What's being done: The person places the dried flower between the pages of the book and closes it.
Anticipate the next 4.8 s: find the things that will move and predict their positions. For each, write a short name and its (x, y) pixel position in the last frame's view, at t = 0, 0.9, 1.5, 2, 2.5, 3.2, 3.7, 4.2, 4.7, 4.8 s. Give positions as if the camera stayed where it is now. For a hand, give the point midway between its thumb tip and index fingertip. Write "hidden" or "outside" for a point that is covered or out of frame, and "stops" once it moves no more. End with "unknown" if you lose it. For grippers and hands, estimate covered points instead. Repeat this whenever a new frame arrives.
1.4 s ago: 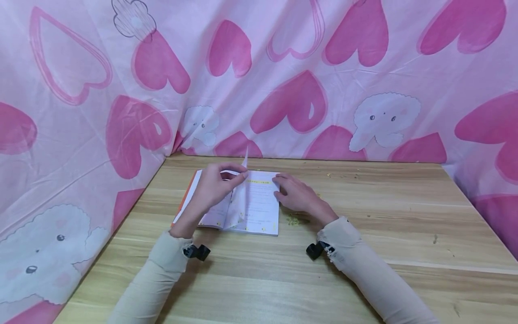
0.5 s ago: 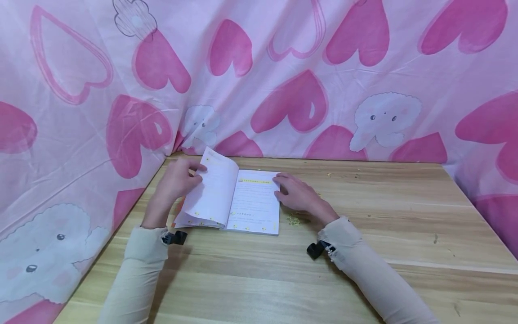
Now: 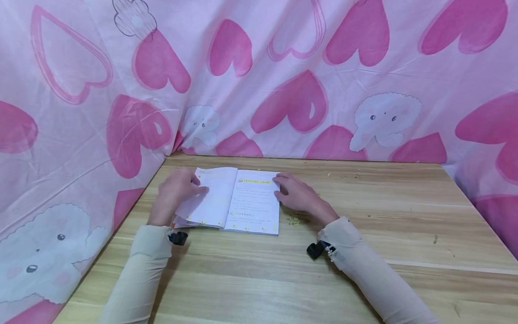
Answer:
left hand: (202, 188) (221, 188) (231, 190) stops

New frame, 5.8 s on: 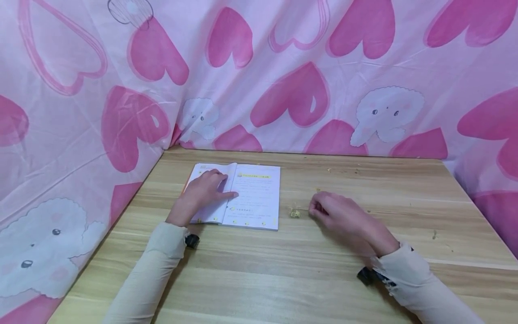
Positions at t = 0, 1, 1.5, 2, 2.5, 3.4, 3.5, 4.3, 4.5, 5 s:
branched yellow dried flower sprig: (296, 212) (257, 186) (250, 185) (249, 187) (251, 188) (251, 188) (251, 188) (251, 188) (251, 188) hidden
left hand: (232, 187) (232, 187) (232, 186) (232, 187) (232, 187) (248, 191) (257, 198) (274, 211) (275, 209) (270, 200)
right hand: (313, 214) (271, 197) (262, 194) (262, 192) (271, 181) (273, 180) (273, 180) (273, 180) (275, 178) (277, 174)

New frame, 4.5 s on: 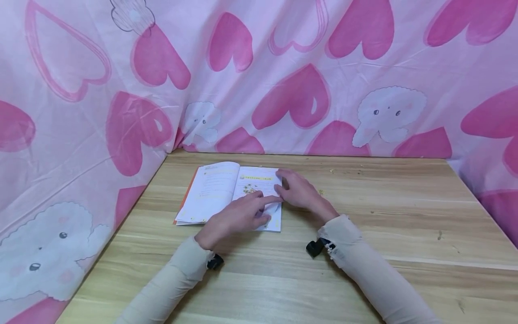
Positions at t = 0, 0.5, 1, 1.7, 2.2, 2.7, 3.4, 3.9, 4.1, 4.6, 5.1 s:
left hand: (277, 210) (271, 202) (257, 191) (249, 170) (231, 164) (209, 165) (202, 182) (212, 184) (214, 187) (231, 184) (232, 187)

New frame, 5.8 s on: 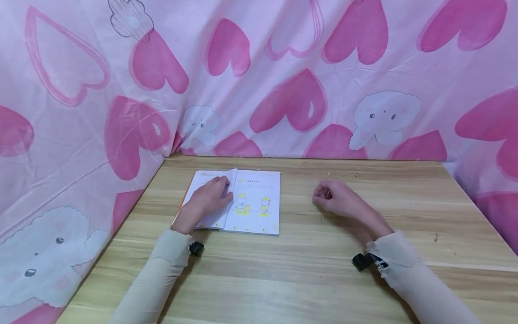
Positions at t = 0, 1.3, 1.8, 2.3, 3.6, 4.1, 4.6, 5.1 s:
single-stem yellow dried flower: hidden (305, 202) (301, 200) (286, 192) (251, 187) (255, 188) stops
left hand: (230, 190) (230, 189) (230, 190) (229, 190) (229, 190) (228, 187) (203, 183) (208, 176)
right hand: (316, 201) (324, 209) (320, 205) (303, 203) (262, 197) (273, 184) stops

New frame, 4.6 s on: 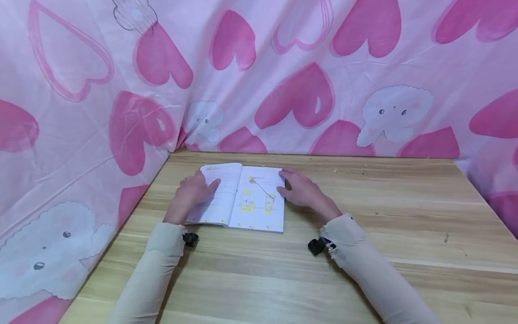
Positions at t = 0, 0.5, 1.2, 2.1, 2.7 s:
orange-covered paperback book: (236, 197) (236, 197) (239, 196) (255, 198) (258, 203)
left hand: (208, 179) (212, 173) (217, 162) (252, 167) (274, 179)

